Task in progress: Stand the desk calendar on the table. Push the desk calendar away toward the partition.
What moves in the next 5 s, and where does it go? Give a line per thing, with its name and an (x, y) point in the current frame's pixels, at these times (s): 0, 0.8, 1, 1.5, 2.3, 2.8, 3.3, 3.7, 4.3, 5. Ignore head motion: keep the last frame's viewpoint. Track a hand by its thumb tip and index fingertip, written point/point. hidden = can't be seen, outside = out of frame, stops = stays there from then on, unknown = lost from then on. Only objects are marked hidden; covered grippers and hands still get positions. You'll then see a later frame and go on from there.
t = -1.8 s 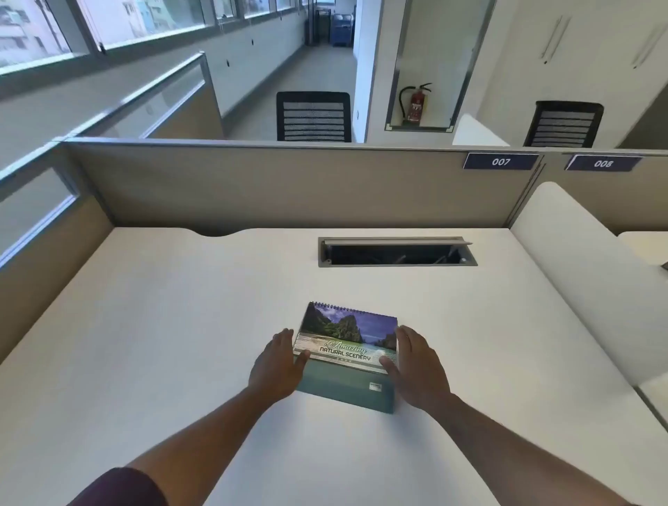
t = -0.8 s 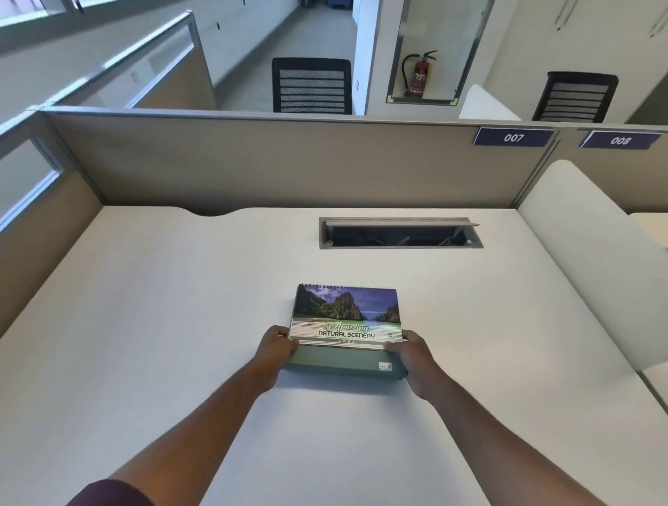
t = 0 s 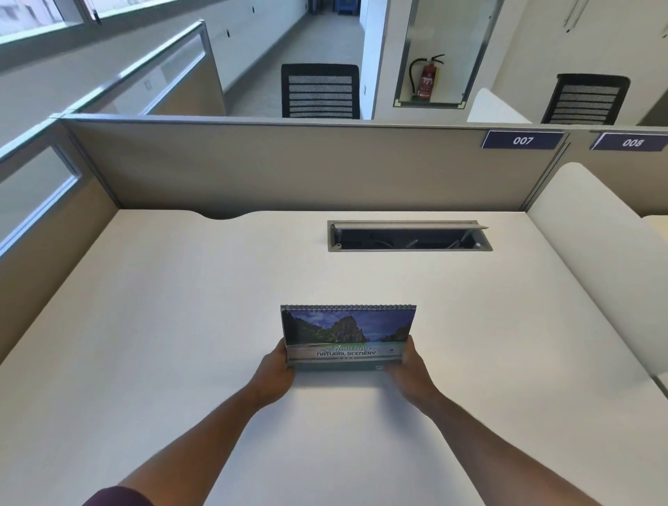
spiral-bound desk calendar: (348, 337) (345, 339) (341, 334) (337, 331) (330, 330) (330, 329) (312, 318) (265, 281) (238, 232) (235, 223)
left hand: (286, 369)/(299, 341) (281, 353)/(300, 345) (278, 354)/(297, 339) (269, 358)/(291, 339) (257, 368)/(281, 344) (248, 346)/(247, 337) (243, 290)/(259, 306) (186, 251)/(215, 267) (158, 206)/(194, 222) (159, 198)/(192, 214)
right hand: (388, 369)/(388, 343) (406, 349)/(388, 345) (402, 343)/(384, 338) (396, 342)/(383, 340) (390, 339)/(381, 336) (392, 333)/(388, 334) (367, 307)/(360, 311) (318, 269)/(319, 271) (286, 225)/(288, 225) (279, 218)/(279, 218)

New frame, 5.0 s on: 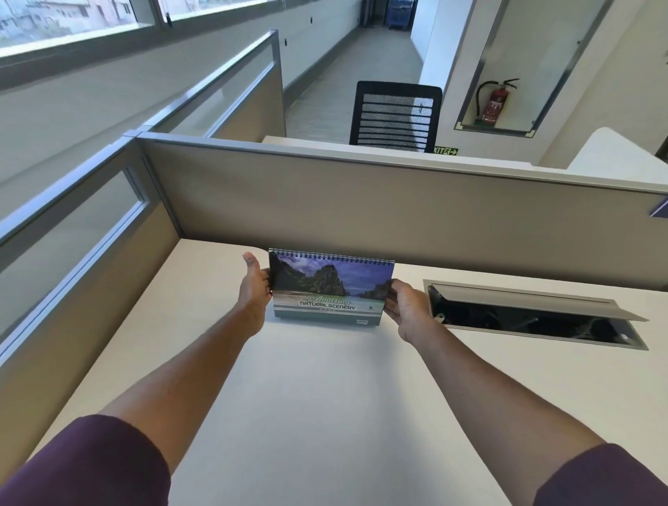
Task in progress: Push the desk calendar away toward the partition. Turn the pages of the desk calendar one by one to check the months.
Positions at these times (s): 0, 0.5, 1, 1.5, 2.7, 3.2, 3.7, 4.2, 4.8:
left hand: (247, 254)/(277, 270) (249, 254)/(276, 267) (254, 252)/(282, 267) (268, 278)/(275, 294) (258, 315)/(267, 308) (269, 316)/(274, 309) (272, 315)/(275, 311) (266, 305)/(274, 309) (274, 319)/(277, 306)
right hand: (385, 286)/(384, 285) (383, 283)/(380, 283) (385, 288)/(380, 286) (392, 310)/(386, 304) (408, 248)/(383, 252) (383, 250)/(387, 230) (376, 306)/(379, 309) (376, 313)/(386, 312) (417, 242)/(383, 254)

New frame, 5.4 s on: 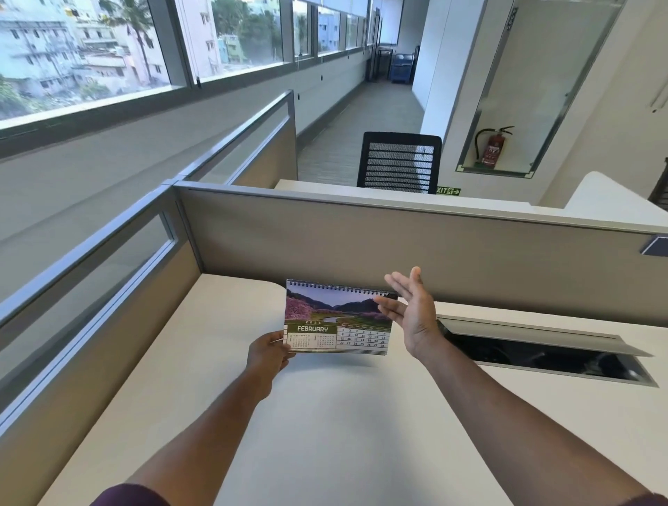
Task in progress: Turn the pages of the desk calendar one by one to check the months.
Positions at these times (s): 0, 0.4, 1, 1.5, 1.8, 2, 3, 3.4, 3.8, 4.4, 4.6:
left hand: (284, 349)/(288, 337) (284, 350)/(287, 342) (282, 339)/(287, 341) (280, 350)/(291, 341) (279, 354)/(286, 343) (278, 355)/(287, 342) (285, 350)/(284, 345) (276, 351)/(285, 343) (271, 357)/(285, 344) (280, 351)/(283, 342) (283, 351)/(285, 343)
right hand: (415, 271)/(391, 277) (393, 330)/(388, 339) (380, 340)/(392, 341) (395, 316)/(401, 325) (420, 262)/(387, 270) (419, 261)/(388, 267) (376, 350)/(389, 349) (381, 348)/(394, 347) (394, 333)/(396, 335) (374, 282)/(367, 280) (374, 299)/(374, 285)

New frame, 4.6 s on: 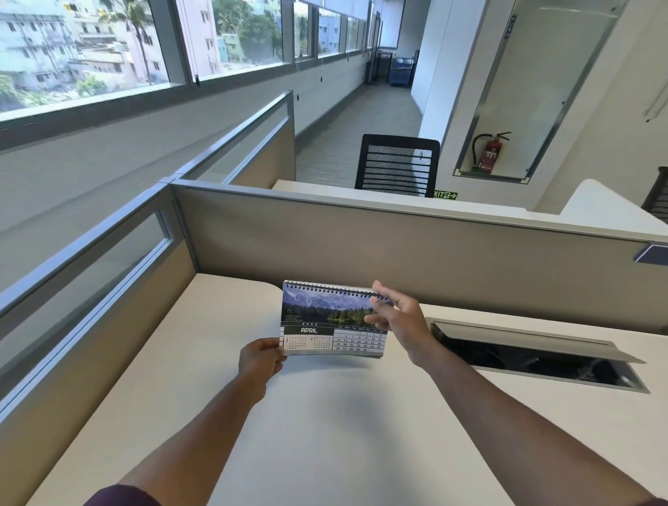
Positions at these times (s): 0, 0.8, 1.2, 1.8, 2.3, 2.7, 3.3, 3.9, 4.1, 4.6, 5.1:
left hand: (278, 353)/(281, 345) (278, 353)/(278, 348) (274, 350)/(279, 346) (281, 353)/(280, 348) (280, 354)/(278, 349) (281, 353)/(279, 349) (279, 351)/(277, 349) (246, 331)/(275, 335) (258, 319)/(282, 323) (267, 304)/(278, 311) (266, 296)/(283, 299)
right hand: (371, 302)/(371, 288) (376, 343)/(390, 343) (385, 340)/(393, 346) (428, 268)/(391, 275) (420, 292)/(403, 297) (373, 351)/(384, 348) (379, 351)/(389, 349) (406, 303)/(380, 314) (429, 274)/(383, 282) (416, 282)/(390, 283) (401, 309)/(388, 321)

